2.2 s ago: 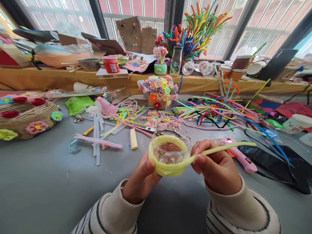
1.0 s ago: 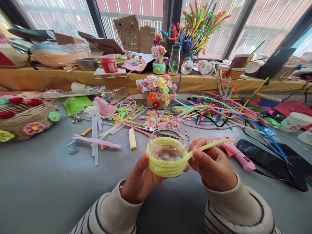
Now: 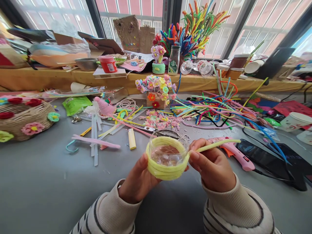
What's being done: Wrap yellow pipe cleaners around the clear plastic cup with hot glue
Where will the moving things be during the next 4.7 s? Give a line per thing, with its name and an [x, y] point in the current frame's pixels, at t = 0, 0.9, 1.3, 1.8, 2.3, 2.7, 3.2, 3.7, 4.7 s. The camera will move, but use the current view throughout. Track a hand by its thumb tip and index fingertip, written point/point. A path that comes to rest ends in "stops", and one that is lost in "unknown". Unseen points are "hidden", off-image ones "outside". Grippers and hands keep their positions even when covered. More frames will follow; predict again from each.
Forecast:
clear plastic cup wrapped in yellow: [167, 157] [168, 144] [169, 145] [167, 145] [167, 145] [167, 145] [168, 145] [167, 146] [166, 148]
left hand: [144, 153]/[173, 146] [153, 138]/[173, 137] [153, 138]/[173, 138] [176, 154]/[175, 142] [173, 153]/[174, 143] [173, 153]/[176, 144] [165, 149]/[174, 143] [167, 150]/[175, 143] [172, 152]/[175, 145]
right hand: [192, 153]/[193, 154] [189, 146]/[191, 150] [188, 146]/[191, 150] [184, 148]/[188, 152] [182, 149]/[187, 154] [182, 150]/[187, 154] [184, 147]/[189, 152] [184, 149]/[189, 153] [184, 150]/[186, 153]

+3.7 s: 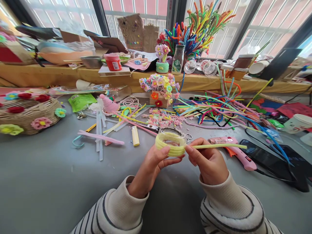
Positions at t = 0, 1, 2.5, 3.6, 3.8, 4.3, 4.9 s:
clear plastic cup wrapped in yellow: [171, 143] [169, 145] [153, 136] [158, 139] stops
yellow pipe cleaner: [207, 146] [205, 146] [173, 117] [181, 119] stops
pink hot glue gun: [235, 150] [235, 150] [222, 130] [192, 125] [192, 125] [193, 125] [195, 124]
left hand: [170, 147]/[178, 141] [175, 149]/[178, 142] [146, 132]/[163, 134] [152, 134]/[169, 139] stops
right hand: [187, 146]/[192, 150] [188, 147]/[189, 150] [216, 136]/[225, 136] [186, 132]/[197, 124] [186, 132]/[197, 124] [188, 132]/[198, 124] [190, 132]/[200, 126]

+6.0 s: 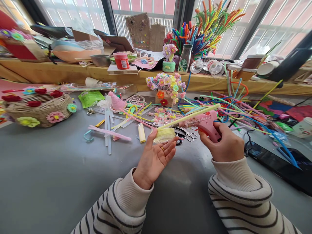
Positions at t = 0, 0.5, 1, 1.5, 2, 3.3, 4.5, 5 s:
clear plastic cup wrapped in yellow: [164, 135] [164, 135] [164, 135] [164, 135] [164, 134] [166, 135] [174, 145] [178, 152]
yellow pipe cleaner: [188, 117] [187, 117] [188, 117] [188, 117] [188, 117] [218, 146] [217, 153] [219, 155]
pink hot glue gun: [206, 122] [207, 121] [208, 121] [209, 122] [209, 122] [226, 137] [232, 140] [232, 140]
left hand: [157, 131]/[174, 136] [156, 131]/[174, 137] [157, 131]/[175, 137] [157, 131]/[174, 136] [156, 132]/[174, 136] [166, 138]/[173, 134] [170, 150]/[185, 140] [171, 159]/[187, 145]
right hand: [200, 130]/[209, 125] [201, 130]/[210, 126] [202, 130]/[211, 126] [203, 130]/[213, 125] [203, 131]/[213, 125] [221, 141]/[233, 139] [222, 158]/[222, 155] [222, 160]/[223, 156]

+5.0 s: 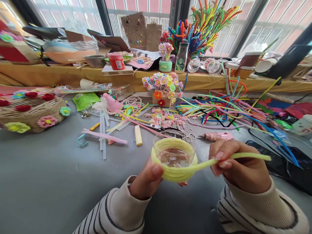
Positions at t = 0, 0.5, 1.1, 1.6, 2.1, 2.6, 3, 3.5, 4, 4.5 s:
clear plastic cup wrapped in yellow: [174, 157] [175, 162] [176, 166] [177, 167] [176, 165] [172, 159] [171, 164] [171, 164] [172, 164] [174, 160]
yellow pipe cleaner: [217, 161] [217, 161] [215, 160] [212, 158] [208, 155] [203, 153] [197, 161] [194, 164] [193, 170] [192, 166]
left hand: [165, 167]/[183, 149] [162, 170]/[180, 140] [161, 174]/[189, 153] [158, 172]/[192, 155] [157, 166]/[192, 157] [150, 152]/[189, 160] [147, 148]/[194, 176] [150, 146]/[195, 185] [156, 146]/[192, 194] [161, 146]/[191, 193]
right hand: [220, 165]/[221, 162] [215, 165]/[216, 161] [211, 165]/[213, 160] [206, 162]/[208, 160] [203, 159]/[206, 159] [201, 151]/[200, 155] [203, 160]/[205, 159] [201, 163]/[202, 160] [198, 174]/[188, 154] [196, 168]/[190, 157]

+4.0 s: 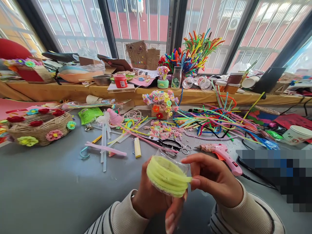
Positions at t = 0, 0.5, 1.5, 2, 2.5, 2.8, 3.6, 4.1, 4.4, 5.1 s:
clear plastic cup wrapped in yellow: [169, 174] [171, 171] [171, 159] [170, 157] stops
yellow pipe cleaner: [187, 179] [187, 176] [183, 167] [183, 166] stops
left hand: [155, 157]/[186, 202] [159, 158]/[185, 202] [168, 162]/[173, 149] [174, 163]/[169, 147] [172, 162]/[168, 146] [171, 160]/[167, 147] [171, 158]/[166, 146] [171, 159]/[167, 146] [171, 160]/[166, 146] [168, 159]/[166, 147]
right hand: [191, 183]/[182, 164] [189, 178]/[185, 167] [188, 167]/[183, 159] [187, 167]/[182, 156] stops

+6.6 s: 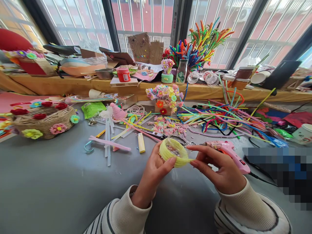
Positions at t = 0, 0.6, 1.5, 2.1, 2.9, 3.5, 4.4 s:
clear plastic cup wrapped in yellow: [174, 153] [162, 143] [158, 141] [168, 148] [170, 150] stops
yellow pipe cleaner: [188, 160] [178, 144] [163, 133] [175, 139] [178, 139] stops
pink hot glue gun: [228, 150] [228, 150] [230, 136] [206, 136] [205, 137] [205, 136] [209, 137]
left hand: [178, 156]/[171, 142] [156, 143]/[165, 137] [150, 140]/[161, 137] [161, 144]/[170, 145] [163, 145]/[174, 148] [163, 145]/[174, 148] [162, 145]/[172, 146]
right hand: [193, 162]/[187, 149] [234, 140]/[228, 138] [225, 144]/[236, 143] [199, 143]/[212, 135] [196, 145]/[210, 138] [198, 145]/[210, 139] [203, 145]/[214, 140]

